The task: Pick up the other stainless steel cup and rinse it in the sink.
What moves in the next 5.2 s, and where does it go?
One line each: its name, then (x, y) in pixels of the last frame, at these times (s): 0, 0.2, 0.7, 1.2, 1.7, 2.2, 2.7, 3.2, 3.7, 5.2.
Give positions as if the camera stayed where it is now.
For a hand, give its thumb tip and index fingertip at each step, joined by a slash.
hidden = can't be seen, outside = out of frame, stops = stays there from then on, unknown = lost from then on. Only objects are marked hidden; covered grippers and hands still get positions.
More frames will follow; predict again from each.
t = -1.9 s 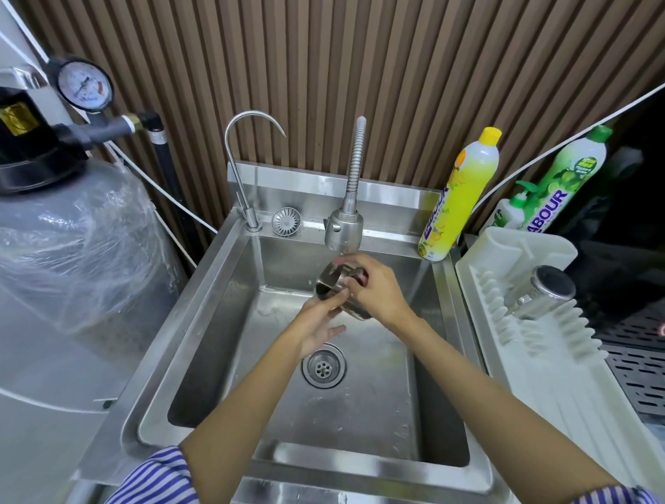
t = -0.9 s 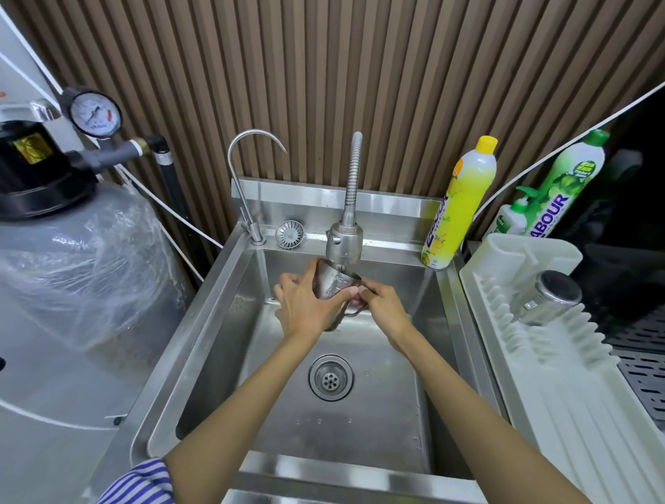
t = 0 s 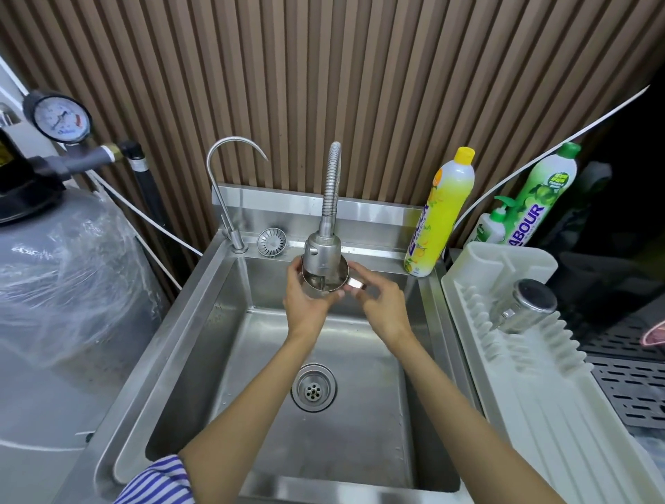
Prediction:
stainless steel cup with handle: (324, 277) (321, 279) (319, 313) (343, 300) (318, 288) (315, 319) (327, 292) (311, 290) (342, 312) (341, 297)
left hand: (350, 294)/(311, 259) (340, 293)/(308, 252) (340, 297)/(301, 292) (354, 303)/(326, 295) (336, 309)/(306, 267) (340, 306)/(299, 295) (346, 310)/(311, 284) (336, 307)/(300, 267) (353, 307)/(320, 300) (358, 311)/(319, 281)
right hand: (349, 287)/(346, 260) (337, 298)/(340, 272) (340, 293)/(337, 283) (352, 278)/(345, 262) (335, 310)/(329, 283) (349, 308)/(339, 315) (351, 297)/(343, 270) (335, 306)/(332, 286) (355, 295)/(352, 293) (370, 297)/(356, 285)

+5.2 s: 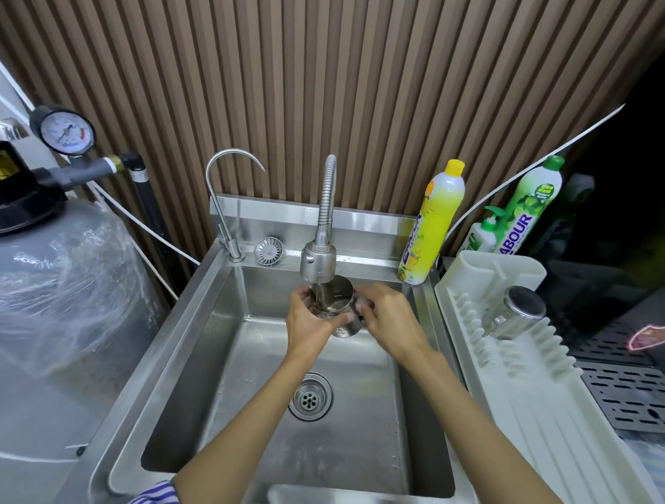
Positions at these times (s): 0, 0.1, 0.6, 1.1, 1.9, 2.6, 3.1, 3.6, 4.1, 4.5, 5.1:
stainless steel cup with handle: (337, 304) (334, 302) (315, 300) (334, 317) (313, 307) (330, 300) (304, 302) (335, 323) (321, 288) (306, 307) (343, 311)
left hand: (354, 318)/(315, 289) (353, 321)/(314, 286) (337, 313)/(299, 276) (343, 319)/(312, 300) (340, 314)/(303, 276) (345, 319)/(311, 285) (327, 305)/(290, 273) (343, 327)/(316, 309) (340, 305)/(306, 268) (334, 304)/(293, 282) (347, 315)/(323, 295)
right hand: (365, 304)/(352, 292) (362, 308)/(350, 289) (338, 316)/(325, 305) (353, 303)/(348, 307) (342, 314)/(336, 300) (358, 305)/(348, 286) (331, 309)/(328, 302) (351, 309)/(349, 305) (347, 297)/(344, 280) (331, 306)/(329, 297) (356, 297)/(347, 288)

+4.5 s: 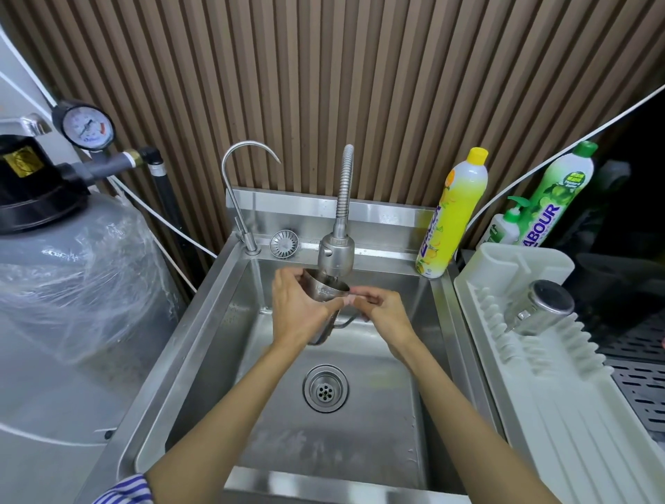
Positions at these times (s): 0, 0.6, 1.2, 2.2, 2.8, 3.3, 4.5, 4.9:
stainless steel cup with handle: (323, 300) (361, 305) (331, 288) (345, 286) (320, 311) (362, 306) (360, 286) (351, 298)
left hand: (352, 297)/(310, 275) (365, 309)/(340, 288) (357, 306)/(324, 268) (363, 303)/(327, 272) (354, 293)/(308, 280) (364, 309)/(348, 295) (335, 314)/(339, 313) (345, 320)/(328, 315)
right hand: (348, 300)/(346, 290) (375, 290)/(365, 282) (353, 305)/(350, 288) (375, 291)/(365, 269) (349, 298)/(342, 289) (375, 290)/(367, 274) (334, 291)/(329, 300) (344, 295)/(333, 293)

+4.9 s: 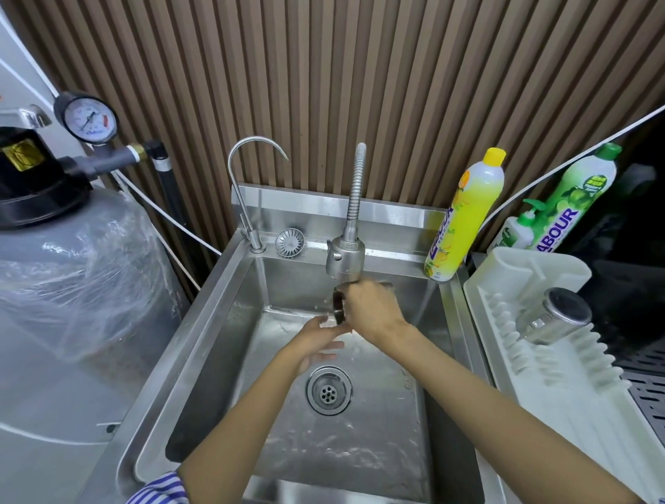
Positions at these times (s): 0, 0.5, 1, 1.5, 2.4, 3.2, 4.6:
stainless steel cup with handle: (359, 302) (343, 303) (344, 340) (353, 291) (356, 319) (328, 295) (331, 315)
left hand: (352, 325)/(334, 317) (354, 327)/(335, 282) (357, 322)/(329, 321) (367, 316)/(339, 282) (365, 322)/(338, 307) (353, 303)/(315, 265) (363, 310)/(322, 282)
right hand: (352, 300)/(340, 297) (367, 314)/(363, 290) (371, 316)/(362, 307) (394, 302)/(371, 274) (380, 305)/(367, 298) (349, 310)/(343, 301) (369, 325)/(356, 321)

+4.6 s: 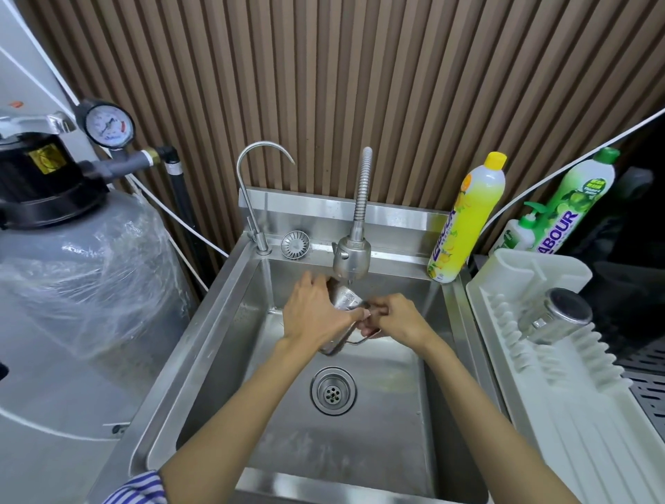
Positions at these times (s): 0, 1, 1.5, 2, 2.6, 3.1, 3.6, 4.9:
stainless steel cup with handle: (338, 314) (339, 284) (368, 322) (343, 286) (353, 319) (350, 287) (337, 301) (330, 314)
left hand: (369, 308)/(329, 281) (358, 305)/(332, 260) (371, 317)/(349, 308) (359, 307)/(328, 269) (370, 306)/(333, 291) (369, 307)/(333, 273) (358, 296)/(322, 271) (354, 301)/(323, 284)
right hand: (374, 323)/(362, 319) (357, 310)/(354, 287) (384, 302)/(376, 294) (379, 304)/(367, 279) (382, 302)/(377, 315) (389, 297)/(373, 272) (366, 303)/(351, 292) (364, 311)/(350, 299)

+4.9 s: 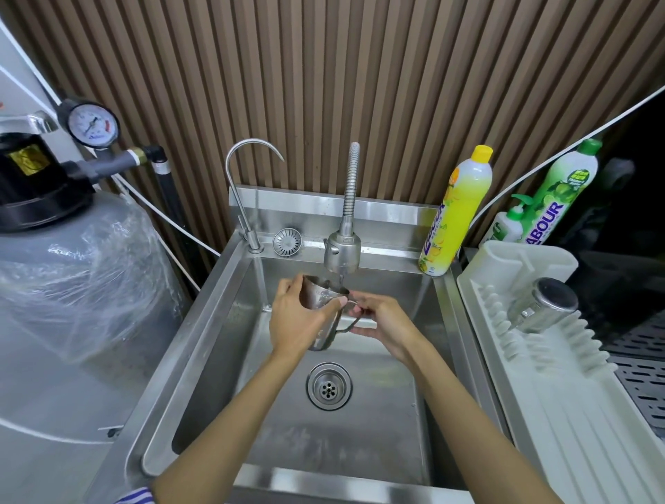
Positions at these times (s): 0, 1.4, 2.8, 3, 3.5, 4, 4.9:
stainless steel cup with handle: (322, 310) (334, 311) (332, 305) (331, 297) (328, 300) (358, 309) (333, 308)
left hand: (346, 296)/(314, 280) (361, 297)/(334, 281) (344, 317)/(334, 309) (345, 319)/(327, 290) (346, 308)/(317, 272) (368, 324)/(340, 311) (352, 305)/(326, 281)
right hand: (356, 305)/(342, 294) (361, 306)/(349, 302) (347, 291)/(341, 282) (357, 309)/(353, 287) (360, 304)/(351, 292) (371, 292)/(365, 293) (360, 296)/(357, 297)

